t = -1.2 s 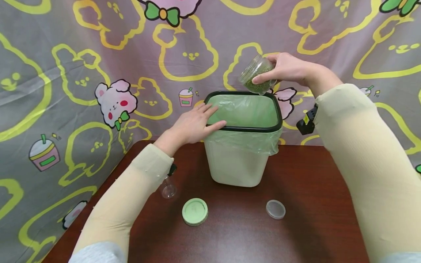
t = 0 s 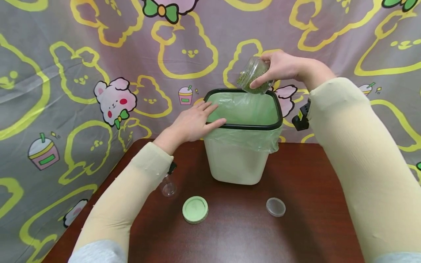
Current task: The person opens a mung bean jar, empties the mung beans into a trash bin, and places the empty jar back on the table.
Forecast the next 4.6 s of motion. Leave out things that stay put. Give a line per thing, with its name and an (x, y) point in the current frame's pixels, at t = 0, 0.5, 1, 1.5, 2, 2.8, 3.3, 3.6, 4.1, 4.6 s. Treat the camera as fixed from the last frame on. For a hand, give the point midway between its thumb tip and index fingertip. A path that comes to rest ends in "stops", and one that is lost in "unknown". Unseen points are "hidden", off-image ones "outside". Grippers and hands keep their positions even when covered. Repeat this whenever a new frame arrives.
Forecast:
right hand: (251, 78) (254, 77) (256, 71) (259, 70) (256, 73) (254, 78) (256, 76) (255, 72) (254, 75) (253, 71)

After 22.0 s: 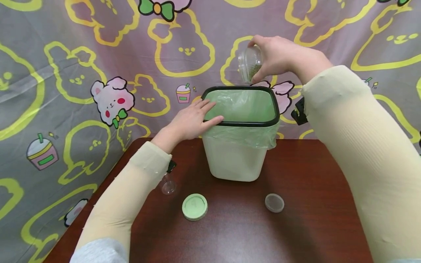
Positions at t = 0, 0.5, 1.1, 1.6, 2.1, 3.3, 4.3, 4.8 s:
clear plastic mung bean jar: (251, 64) (251, 72) stops
right hand: (251, 65) (251, 70) (252, 71) (252, 69) (251, 71) stops

